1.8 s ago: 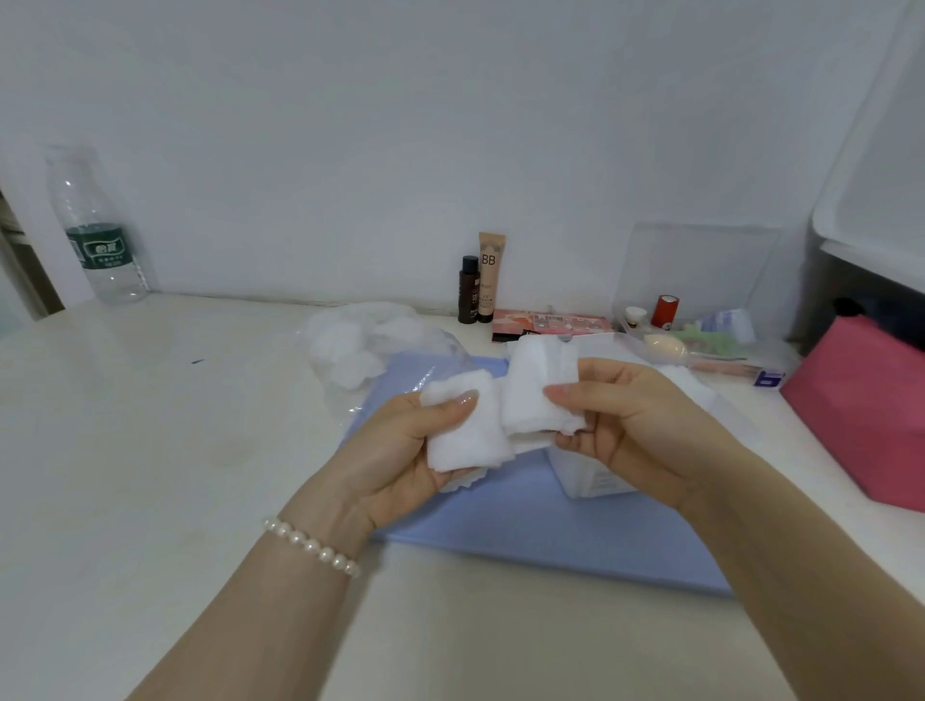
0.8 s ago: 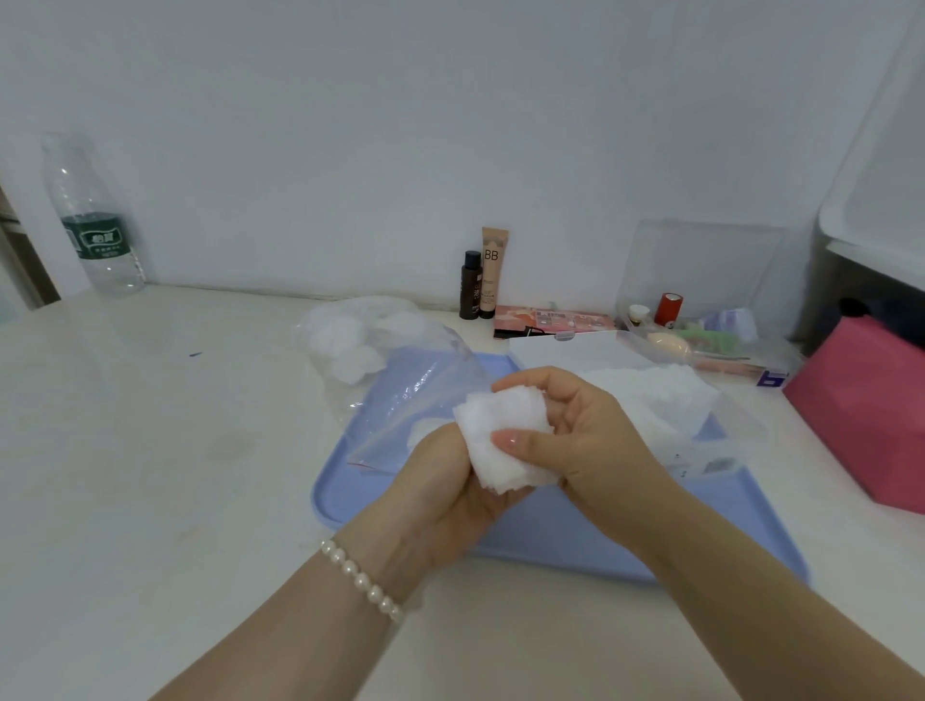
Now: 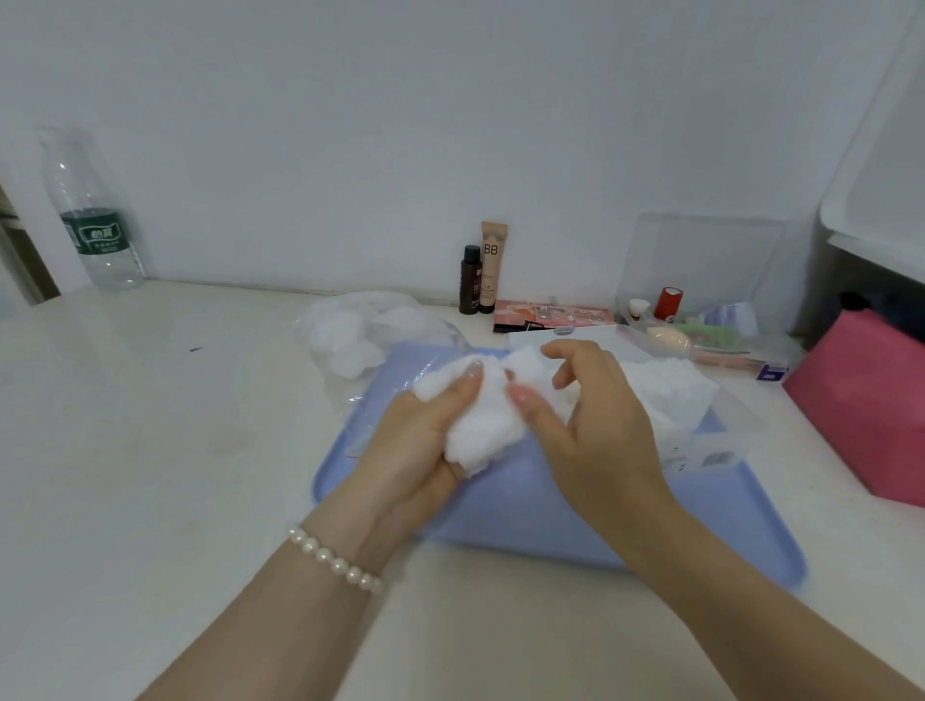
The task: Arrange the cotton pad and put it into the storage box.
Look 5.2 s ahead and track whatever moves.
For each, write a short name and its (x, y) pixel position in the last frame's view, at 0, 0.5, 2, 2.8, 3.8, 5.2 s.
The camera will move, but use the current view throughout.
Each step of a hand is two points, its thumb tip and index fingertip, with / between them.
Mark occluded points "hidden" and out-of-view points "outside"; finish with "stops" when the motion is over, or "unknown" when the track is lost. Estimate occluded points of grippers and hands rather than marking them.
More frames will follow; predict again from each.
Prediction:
stack of white cotton pads: (484, 411) (416, 370) (474, 391) (460, 401) (415, 371) (420, 368)
small pile of white cotton pads: (434, 439) (445, 451) (453, 481) stops
left hand: (480, 368)/(508, 368) (418, 362)/(434, 336) (485, 396)/(516, 367) (467, 363)/(501, 366) (408, 341)/(429, 333) (428, 363)/(437, 334)
right hand: (512, 375)/(531, 340) (488, 520)/(462, 504) (508, 367)/(496, 340) (483, 384)/(506, 374) (499, 418)/(491, 396) (507, 392)/(507, 417)

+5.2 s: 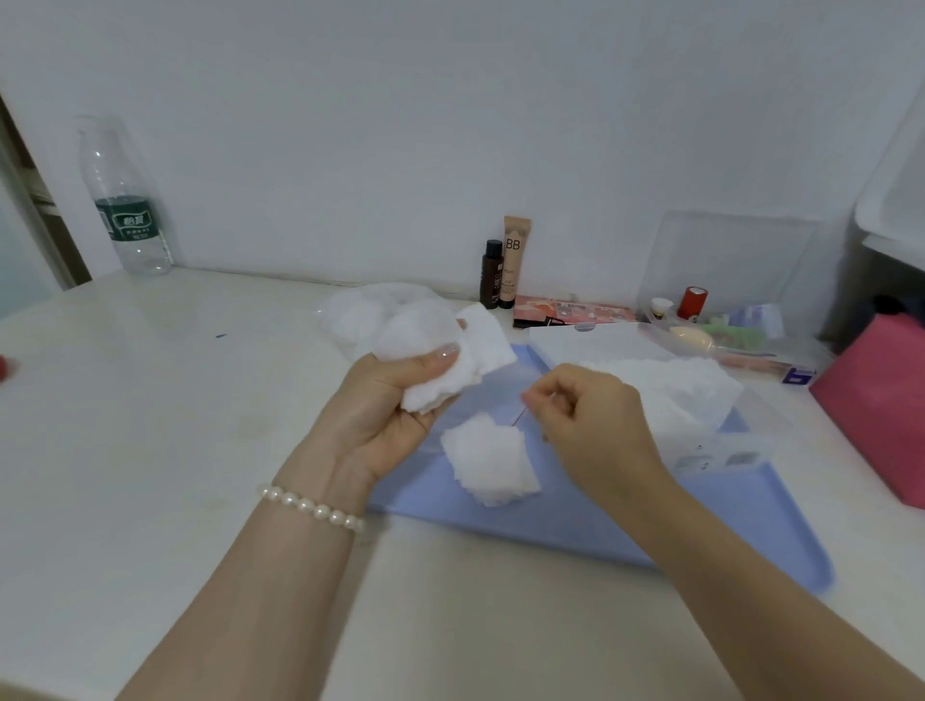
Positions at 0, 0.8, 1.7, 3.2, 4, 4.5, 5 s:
stack of white cotton pads: (445, 358) (440, 360) (439, 359) (435, 352) (444, 364) (514, 427) (505, 402)
small pile of white cotton pads: (490, 460) (484, 452) (495, 451) (491, 449) (481, 457) (525, 376) (507, 396)
left hand: (454, 353)/(463, 325) (452, 354)/(460, 331) (449, 356)/(460, 334) (426, 315)/(441, 307) (440, 327)/(457, 322) (548, 417)/(565, 378) (465, 324)/(555, 355)
right hand: (530, 385)/(530, 410) (481, 480)/(501, 422) (540, 454)/(547, 438) (519, 425)/(509, 413) (496, 441)/(490, 439) (526, 376)/(507, 350) (502, 393)/(512, 345)

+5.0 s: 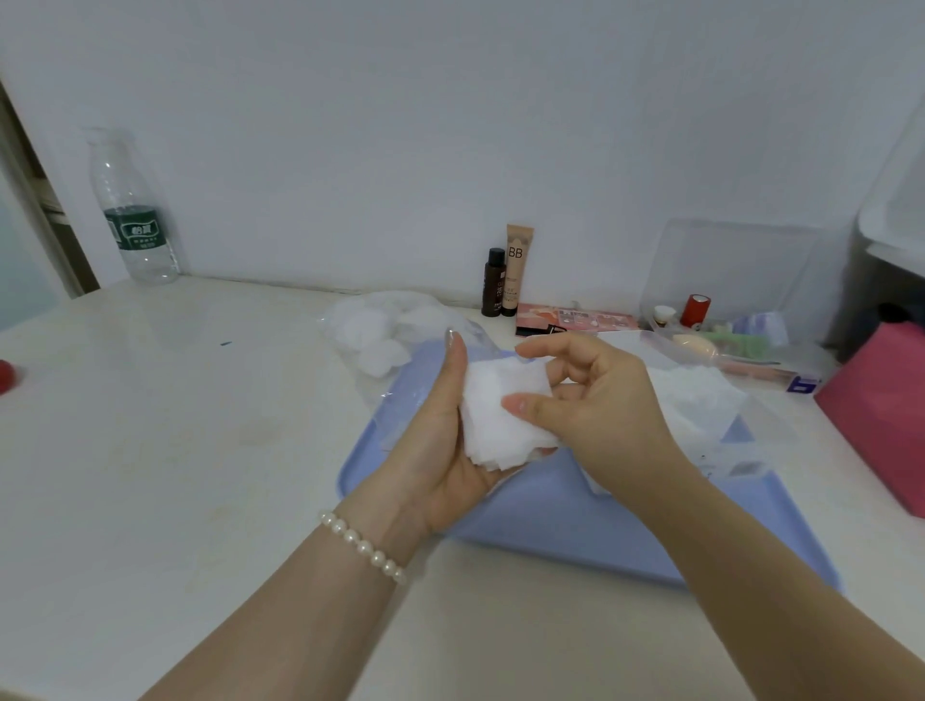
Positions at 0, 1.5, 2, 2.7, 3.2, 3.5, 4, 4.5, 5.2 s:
stack of white cotton pads: (507, 412) (454, 364) (447, 368) (523, 426) (528, 436) (532, 443) (656, 384) (731, 388) (700, 401)
white square cotton pad: hidden (486, 459) (477, 468) (529, 413) (529, 433) hidden hidden hidden hidden
left hand: (467, 333)/(557, 365) (454, 334)/(469, 321) (441, 337)/(460, 331) (549, 410)/(572, 386) (504, 356)/(572, 380) (570, 475)/(587, 424) (665, 434)/(693, 399) (683, 432)/(644, 345) (665, 445)/(636, 352)
right hand: (504, 402)/(514, 355) (559, 370)/(531, 353) (492, 458)/(473, 411) (522, 404)/(523, 332) (522, 422)/(512, 337) (522, 383)/(520, 359) (622, 387)/(642, 353) (719, 366)/(762, 356) (723, 421)/(731, 372)

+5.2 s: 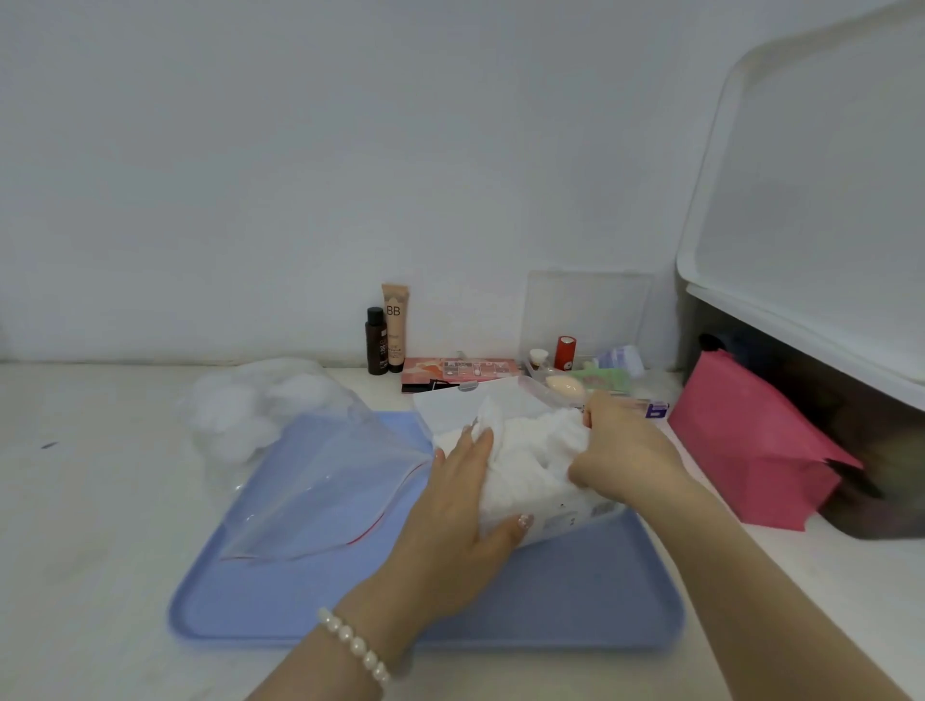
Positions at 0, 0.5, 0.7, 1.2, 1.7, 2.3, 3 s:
thin white cotton pad: hidden hidden hidden (469, 420) (481, 479) (508, 424) (378, 569)
left hand: (525, 500)/(490, 411) (516, 489)/(482, 411) (517, 491)/(482, 413) (480, 464)/(473, 408) (463, 470)/(466, 429) (446, 483)/(468, 470) (318, 504)/(294, 451)
right hand: (580, 463)/(584, 414) (571, 455)/(583, 434) (547, 450)/(568, 439) (536, 449)/(556, 447) (471, 470)/(483, 456) (511, 413)/(522, 411) (382, 586)/(411, 571)

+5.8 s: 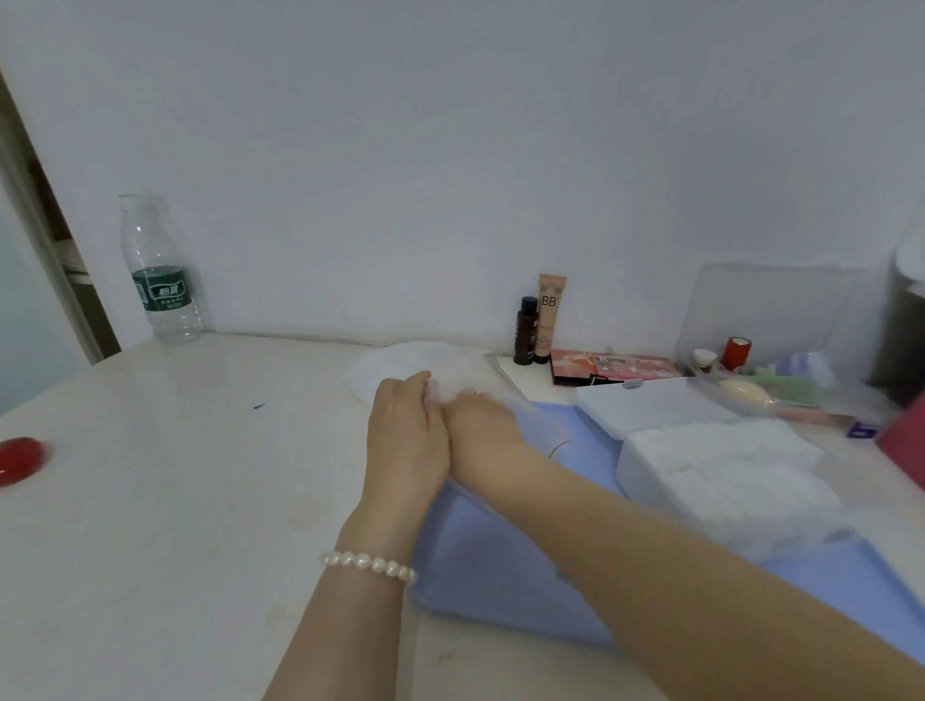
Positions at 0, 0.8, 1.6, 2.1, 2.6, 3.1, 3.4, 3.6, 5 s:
loose bunch of white cotton pads: (441, 390) (722, 438) (676, 487) (679, 493) (684, 485) (704, 484) (680, 511) (668, 507) (656, 490)
clear plastic zip bag: (447, 400) (551, 429) stops
left hand: (418, 378)/(422, 363) (695, 455)/(622, 406) (641, 460)/(652, 450) (618, 449)/(651, 449) (596, 452)/(590, 408) (633, 472)/(676, 486) (702, 472)/(706, 508) (648, 451)/(688, 482) (617, 433)/(661, 444)
right hand: (449, 418)/(452, 416) (699, 444)/(645, 434) (636, 502)/(683, 462) (653, 495)/(683, 494) (696, 463)/(698, 443) (716, 442)/(696, 469) (699, 452)/(639, 503) (687, 444)/(633, 493) (691, 457)/(659, 499)

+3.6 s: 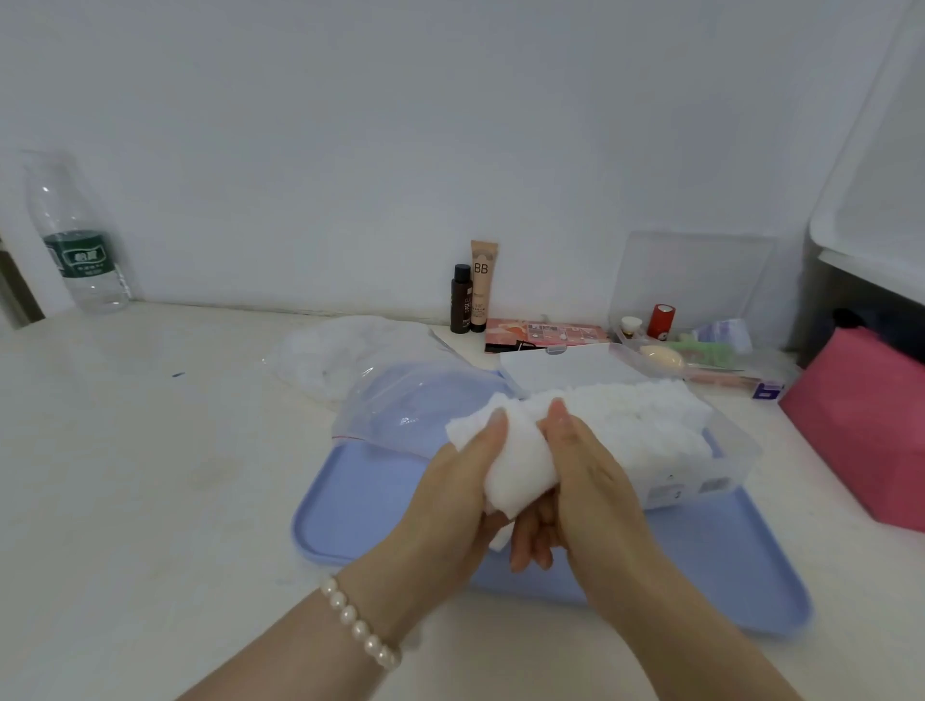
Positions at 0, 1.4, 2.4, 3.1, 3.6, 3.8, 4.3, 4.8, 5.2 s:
loose bunch of white cotton pads: (509, 452) (494, 436) (506, 448) (447, 402) (472, 424) (473, 428) (471, 434) (502, 446) (499, 445)
small stack of white cotton pads: hidden hidden hidden (571, 520) (555, 537) stops
white square cotton pad: hidden hidden hidden hidden hidden hidden (543, 424) (579, 418) (604, 393)
left hand: (516, 404)/(559, 434) (484, 386)/(534, 398) (514, 404)/(556, 407) (433, 366)/(488, 382) (448, 387)/(512, 412) (452, 387)/(516, 410) (475, 398)/(526, 422) (488, 417)/(543, 433) (500, 419)/(534, 427)
right hand: (551, 396)/(505, 445) (547, 407)/(532, 451) (563, 408)/(556, 418) (568, 476)/(574, 495) (542, 424)/(559, 411) (528, 449)/(546, 414) (559, 415)/(537, 422) (574, 397)/(571, 414) (610, 398)/(597, 357)

